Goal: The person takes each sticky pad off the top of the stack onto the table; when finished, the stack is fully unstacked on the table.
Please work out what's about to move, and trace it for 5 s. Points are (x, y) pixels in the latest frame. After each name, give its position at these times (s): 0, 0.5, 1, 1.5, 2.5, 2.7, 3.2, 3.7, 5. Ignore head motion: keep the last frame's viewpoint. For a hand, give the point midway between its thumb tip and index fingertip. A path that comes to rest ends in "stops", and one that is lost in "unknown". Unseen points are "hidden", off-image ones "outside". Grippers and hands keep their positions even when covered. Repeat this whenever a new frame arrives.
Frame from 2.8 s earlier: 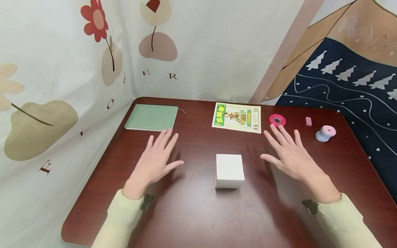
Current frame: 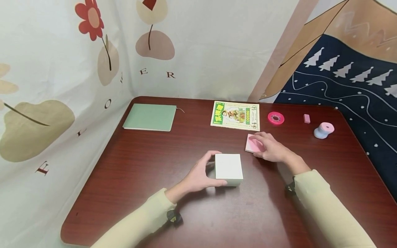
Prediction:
green sticky pad: (229, 167) (229, 167) (229, 167) (228, 166) (269, 142) (280, 143) (280, 148) stops
right hand: (247, 146) (245, 143) (220, 161) (216, 172) (257, 144) (269, 146) (271, 153) (270, 153) (216, 173)

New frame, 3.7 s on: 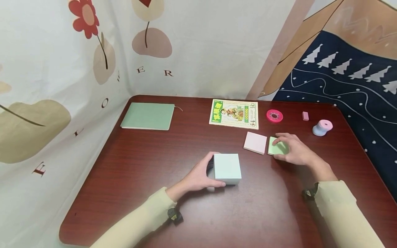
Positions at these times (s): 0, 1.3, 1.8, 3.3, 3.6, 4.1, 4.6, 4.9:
blue sticky pad: (227, 166) (227, 167) (239, 157) (305, 152) stops
right hand: (269, 151) (215, 172) (228, 161) (294, 155) (292, 151) (244, 159) (219, 173) (218, 172)

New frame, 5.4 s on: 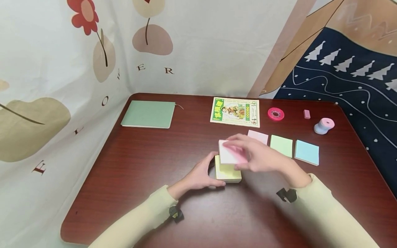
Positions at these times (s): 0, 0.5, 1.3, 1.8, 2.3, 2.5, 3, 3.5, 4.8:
pink sticky pad: (233, 152) (233, 134) stops
yellow sticky pad: (228, 169) (228, 169) (228, 169) (228, 169) (228, 167) (228, 167) (247, 161) (258, 165) (259, 162)
right hand: (223, 156) (224, 137) (224, 141) (219, 161) (218, 172) (219, 172) (235, 166) (250, 169) (219, 174)

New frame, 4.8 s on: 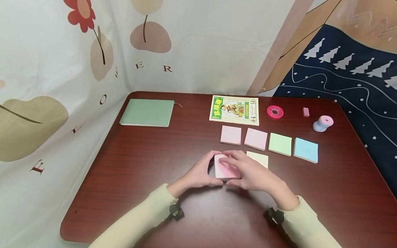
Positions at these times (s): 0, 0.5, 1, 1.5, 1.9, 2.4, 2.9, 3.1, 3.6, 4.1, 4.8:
pink sticky pad: (228, 166) (228, 166) (253, 162) (284, 168) stops
blue sticky pad: hidden hidden (227, 167) (227, 167) (227, 167) (227, 167) (227, 167) (227, 167) (231, 165) (273, 161) (310, 174)
right hand: (218, 172) (216, 171) (242, 166) (274, 171) (272, 173) (267, 168) (220, 171) (215, 170) (220, 169) (262, 164) (299, 177)

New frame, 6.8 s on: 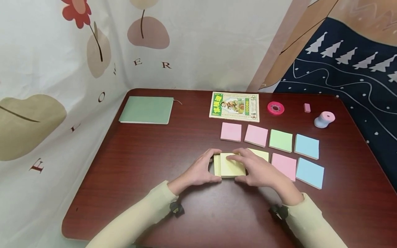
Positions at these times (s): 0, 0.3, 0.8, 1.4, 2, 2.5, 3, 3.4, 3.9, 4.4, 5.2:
yellow sticky pad: (233, 165) (258, 158) (329, 146) (334, 146) stops
yellow sticky pad: (218, 166) (218, 166) (218, 166) (218, 166) (218, 166) (218, 166) (225, 166) (226, 167) (242, 164) (320, 163) (339, 175)
right hand: (226, 169) (252, 162) (322, 147) (332, 149) (310, 139) (228, 167) (215, 172) (216, 170) (233, 167) (311, 161) (336, 172)

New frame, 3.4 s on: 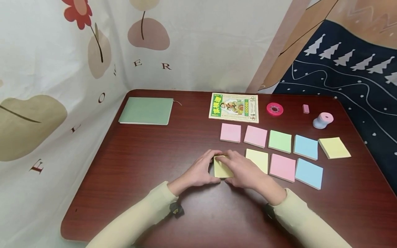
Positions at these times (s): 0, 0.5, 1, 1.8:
yellow sticky pad: (226, 167) (242, 164) (318, 163) (338, 175)
right hand: (216, 170) (232, 168) (310, 161) (335, 172)

